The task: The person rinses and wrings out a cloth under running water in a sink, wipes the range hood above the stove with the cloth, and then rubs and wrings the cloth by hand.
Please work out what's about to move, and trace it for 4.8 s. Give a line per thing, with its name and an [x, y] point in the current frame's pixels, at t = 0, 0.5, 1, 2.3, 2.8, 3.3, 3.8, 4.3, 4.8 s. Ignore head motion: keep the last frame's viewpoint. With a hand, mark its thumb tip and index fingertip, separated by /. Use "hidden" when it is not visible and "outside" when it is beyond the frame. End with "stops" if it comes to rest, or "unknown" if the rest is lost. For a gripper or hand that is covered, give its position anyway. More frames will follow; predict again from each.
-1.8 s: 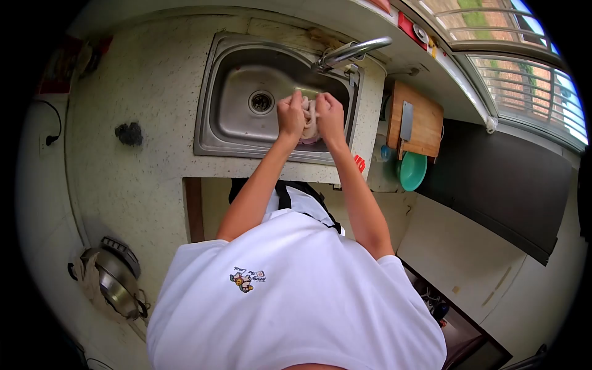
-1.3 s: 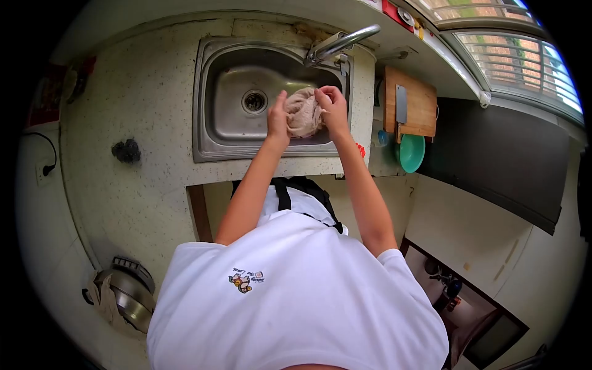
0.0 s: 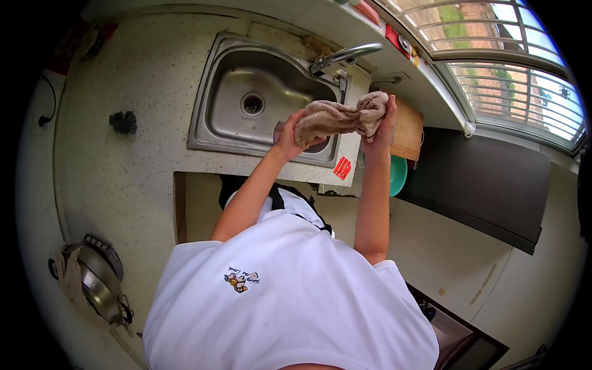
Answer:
beige cloth: [340, 117] [327, 124] [362, 157] [358, 162] [328, 114] [322, 113] [333, 128] [379, 150] [357, 135]
left hand: [301, 109]/[323, 116] [323, 104]/[330, 112] [360, 130]/[365, 136] [361, 140]/[361, 139] [326, 87]/[334, 99] [314, 84]/[321, 95] [333, 108]/[338, 115] [378, 125]/[380, 135] [335, 125]/[330, 127]
right hand: [395, 98]/[374, 96] [337, 108]/[336, 113] [378, 129]/[370, 135] [380, 138]/[371, 139] [351, 102]/[343, 110] [338, 90]/[332, 100] [352, 103]/[343, 109] [397, 134]/[386, 142] [387, 120]/[375, 120]

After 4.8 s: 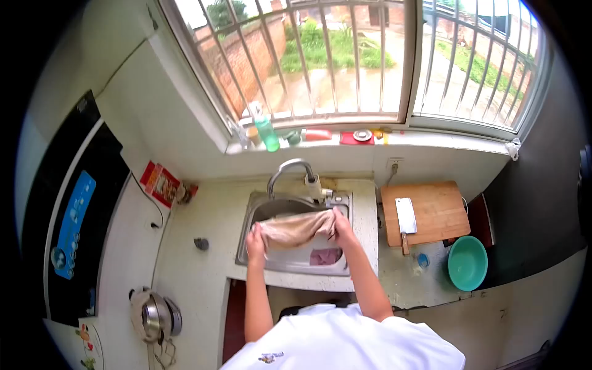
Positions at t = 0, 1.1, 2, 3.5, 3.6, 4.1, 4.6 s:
beige cloth: [296, 229] [260, 224] [264, 225] [277, 233] [280, 222] [261, 217] [249, 221]
left hand: [257, 223]/[264, 227] [244, 220]/[252, 221] [260, 212]/[265, 221] [264, 214]/[276, 218] [260, 219]/[272, 221] [243, 216]/[254, 213] [217, 215]/[232, 211]
right hand: [334, 208]/[322, 214] [270, 210]/[263, 214] [262, 205]/[267, 212] [279, 217]/[278, 224] [285, 201]/[281, 210] [263, 211]/[270, 206] [274, 209]/[275, 208]

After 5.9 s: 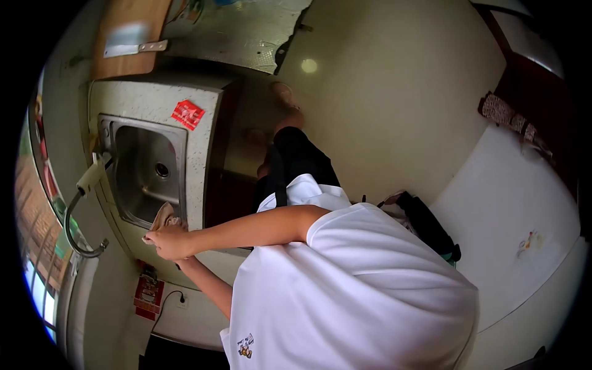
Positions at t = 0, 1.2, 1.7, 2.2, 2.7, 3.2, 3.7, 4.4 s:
beige cloth: [166, 220] [147, 239] [149, 261] [145, 265] [149, 275] [152, 276] [154, 252] [183, 249]
left hand: [159, 243]/[158, 230] [162, 260]/[158, 247] [161, 259]/[163, 244] [159, 262]/[161, 245] [157, 265]/[160, 247] [155, 269]/[158, 249] [149, 264]/[151, 242] [176, 258]/[179, 247]
right hand: [160, 247]/[151, 240] [158, 270]/[155, 259] [163, 279]/[165, 273] [160, 273]/[162, 270] [159, 288]/[161, 275] [155, 285]/[158, 279] [160, 258]/[168, 255] [184, 249]/[197, 250]

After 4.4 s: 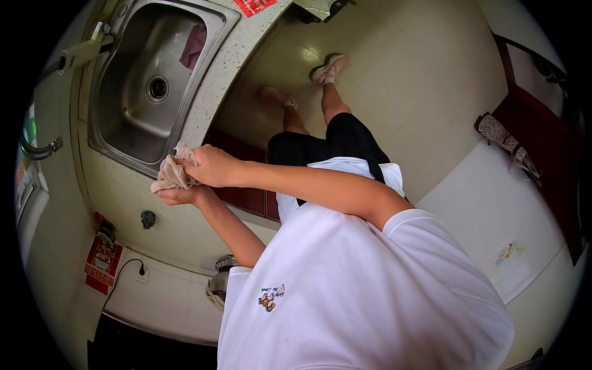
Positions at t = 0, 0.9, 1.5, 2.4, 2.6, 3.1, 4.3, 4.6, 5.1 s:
beige cloth: [174, 171] [134, 186] [114, 240] [115, 214] [111, 161] [81, 118] [139, 66] [133, 79] [109, 83]
left hand: [155, 188]/[165, 170] [127, 201]/[132, 168] [119, 247]/[112, 217] [108, 226]/[103, 203] [114, 172]/[121, 146] [94, 142]/[107, 117] [130, 55]/[144, 51] [118, 77]/[134, 66] [106, 83]/[119, 69]
right hand: [180, 164]/[199, 173] [148, 195]/[134, 161] [135, 269]/[124, 255] [122, 221]/[113, 158] [122, 189]/[114, 144] [89, 156]/[88, 138] [133, 46]/[145, 49] [122, 71]/[132, 61] [109, 93]/[111, 87]

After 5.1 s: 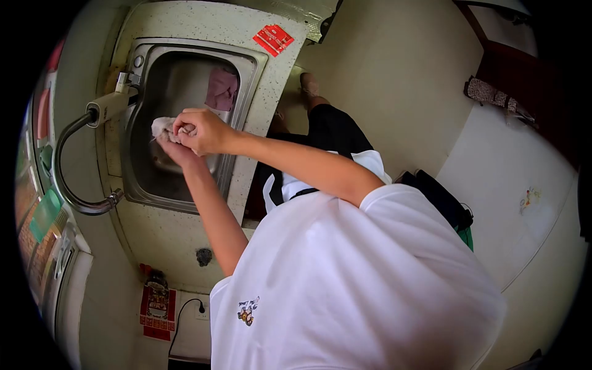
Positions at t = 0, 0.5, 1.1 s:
beige cloth: [168, 129] [179, 119] hidden
left hand: [158, 131]/[168, 116] [176, 125]/[191, 117] [204, 130]/[210, 117]
right hand: [180, 137]/[179, 132] [178, 112]/[188, 119] [186, 105]/[198, 108]

